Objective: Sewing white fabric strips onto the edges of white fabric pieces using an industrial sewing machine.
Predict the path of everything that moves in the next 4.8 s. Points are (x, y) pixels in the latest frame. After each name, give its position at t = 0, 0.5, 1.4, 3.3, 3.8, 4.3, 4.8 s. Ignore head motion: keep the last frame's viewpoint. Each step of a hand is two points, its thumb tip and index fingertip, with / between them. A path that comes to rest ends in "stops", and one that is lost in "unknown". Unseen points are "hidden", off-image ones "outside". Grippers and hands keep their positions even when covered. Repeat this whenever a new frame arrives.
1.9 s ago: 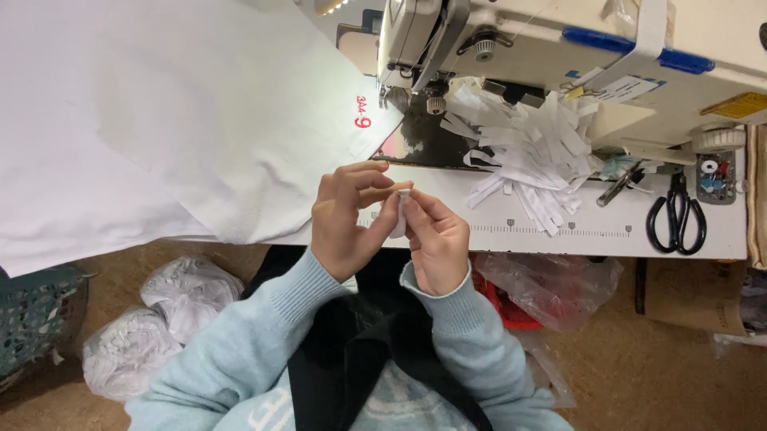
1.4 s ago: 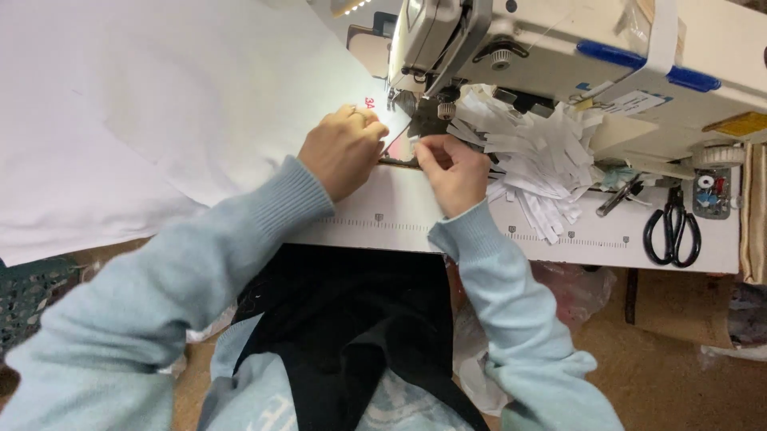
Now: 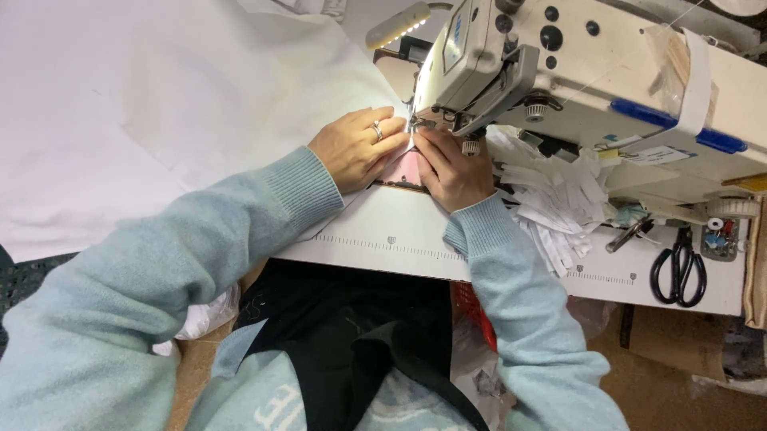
white cloth marked 3A4-9: (258, 108) (258, 104) (262, 111) outside outside outside outside
white cloth marked 3A4-8: hidden hidden hidden (86, 75) (86, 75) (101, 121) (97, 144)
left hand: (395, 154)/(407, 135) (400, 151)/(404, 134) (390, 152)/(398, 141) outside outside (102, 100)/(91, 55) outside
right hand: (418, 155)/(412, 136) (423, 153)/(417, 136) (458, 128)/(423, 139) outside outside (249, 30)/(270, 19) (348, 139)/(356, 138)

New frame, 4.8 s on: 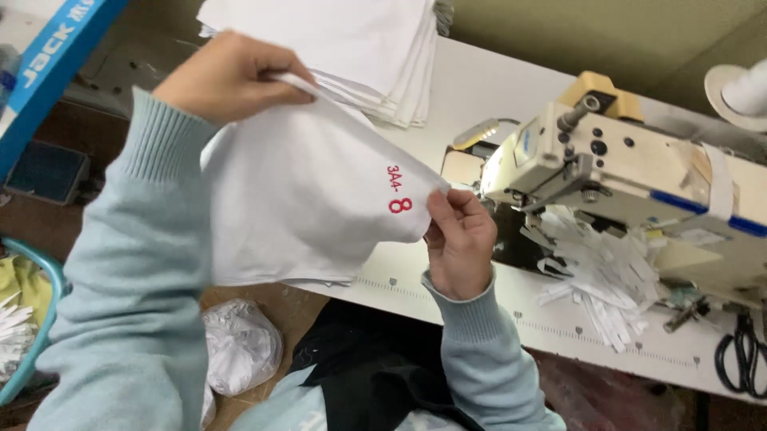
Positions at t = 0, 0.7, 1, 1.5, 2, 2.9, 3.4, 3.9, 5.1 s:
white cloth marked 3A4-8: (314, 180) (375, 177) (395, 180) (390, 188) stops
white fabric strip: hidden hidden hidden hidden (601, 304) (541, 280) (536, 279) (521, 299) (494, 272)
left hand: (312, 100)/(317, 85) (451, 225)/(466, 205) (426, 272)/(434, 259) (386, 263)/(405, 252) (559, 321)/(540, 300) (538, 274)/(511, 263) (530, 281)/(505, 267) (524, 285)/(504, 268) (497, 254)/(492, 257)
right hand: (431, 197)/(437, 197) (466, 221)/(478, 218) (519, 246)/(527, 240) (620, 227)/(635, 237) (619, 286)/(627, 285) (538, 286)/(529, 298) (532, 278)/(524, 294) (529, 287)/(534, 275) (498, 261)/(496, 258)

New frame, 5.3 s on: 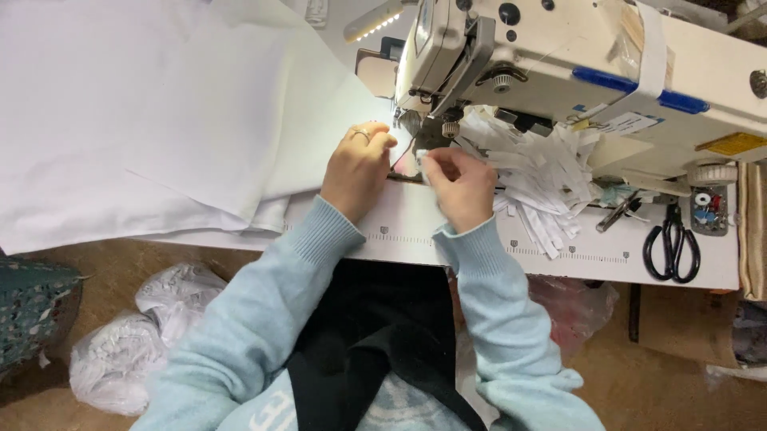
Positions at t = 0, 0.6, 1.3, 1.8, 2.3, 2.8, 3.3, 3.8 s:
white fabric strip: (423, 159) (394, 137) (395, 132) (397, 134) (399, 130) (397, 131) hidden hidden
left hand: (393, 147)/(391, 146) (394, 152)/(391, 145) (390, 143)/(391, 129) (390, 144)/(391, 130) (389, 133)/(386, 127) (389, 130)/(384, 128) (378, 153)/(380, 147) (232, 47)/(202, 25)
right hand: (422, 157)/(426, 153) (398, 139)/(402, 137) (401, 146)/(398, 131) (402, 146)/(399, 129) (424, 129)/(405, 126) (437, 115)/(408, 123) (403, 173)/(406, 161) (344, 133)/(343, 118)

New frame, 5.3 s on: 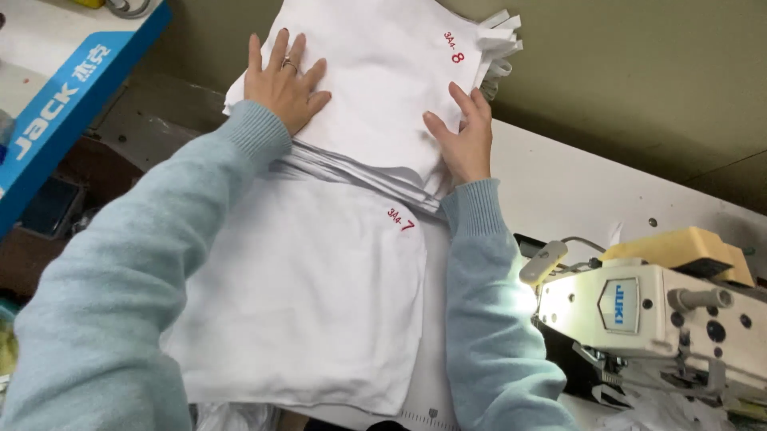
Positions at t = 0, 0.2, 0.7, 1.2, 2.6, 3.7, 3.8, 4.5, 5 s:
white cloth marked 3A4-8: (366, 72) (362, 88) (370, 139) (370, 139) (370, 139) (370, 139) (370, 139) hidden hidden
white cloth marked 3A4-7: (306, 293) (306, 293) (314, 288) (314, 309) (468, 346) (515, 419) stops
left hand: (330, 95)/(327, 61) (325, 142)/(329, 108) (275, 306)/(254, 256) (271, 305)/(234, 253) (497, 349)/(521, 319) (465, 397)/(491, 385) (457, 398)/(490, 389) outside outside
right hand: (430, 122)/(453, 88) (433, 178)/(464, 139) (411, 244)/(426, 246) (395, 290)/(399, 306) (510, 368)/(536, 339) (684, 395)/(705, 404) (688, 399)/(710, 410) outside outside

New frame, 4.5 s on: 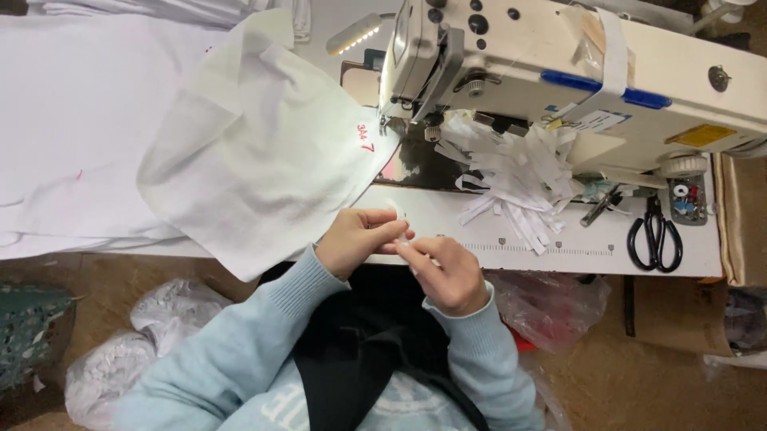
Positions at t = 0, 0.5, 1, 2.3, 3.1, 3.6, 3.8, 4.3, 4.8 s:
white cloth marked 3A4-7: (264, 144) (264, 144) (264, 144) (264, 144) (259, 152) (252, 136) stops
white fabric strip: (403, 233) (387, 233) (389, 243) (379, 256) (405, 167) (383, 134) stops
left hand: (406, 225)/(409, 218) (390, 218)/(393, 209) (386, 231)/(392, 232) (385, 236)/(389, 236) (362, 175)/(360, 166) (375, 155)/(376, 145) (374, 155)/(376, 144) (364, 151)/(375, 131) (366, 150)/(375, 129)
right hand: (412, 249)/(401, 246) (387, 243)/(383, 245) (384, 244)/(393, 244) (391, 239)/(388, 238) (403, 169)/(408, 164) (389, 138)/(394, 137) (386, 137)/(391, 136) (382, 147)/(380, 135) (386, 145)/(381, 130)

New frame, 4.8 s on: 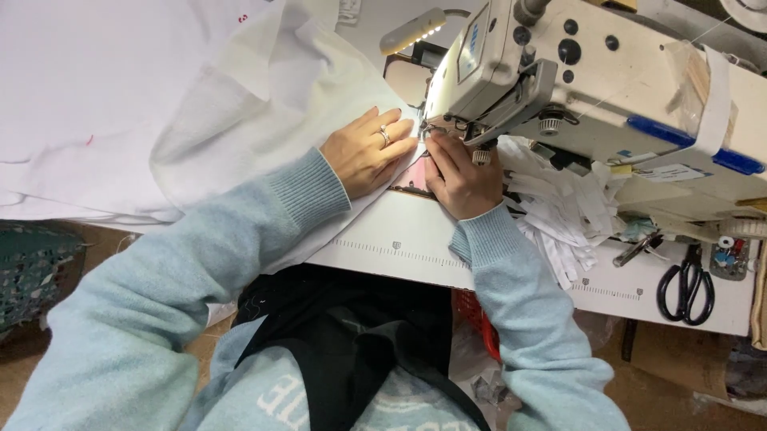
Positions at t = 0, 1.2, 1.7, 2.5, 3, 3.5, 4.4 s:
white cloth marked 3A4-7: (285, 129) (285, 132) (285, 131) (288, 136) (216, 124) outside outside
left hand: (404, 158)/(416, 136) (404, 148)/(414, 137) (401, 155)/(405, 146) (236, 94)/(213, 77) (68, 76)/outside unknown
right hand: (427, 158)/(424, 141) (461, 130)/(440, 124) (458, 136)/(436, 143) (398, 166)/(401, 143) (302, 139)/(321, 73) outside outside

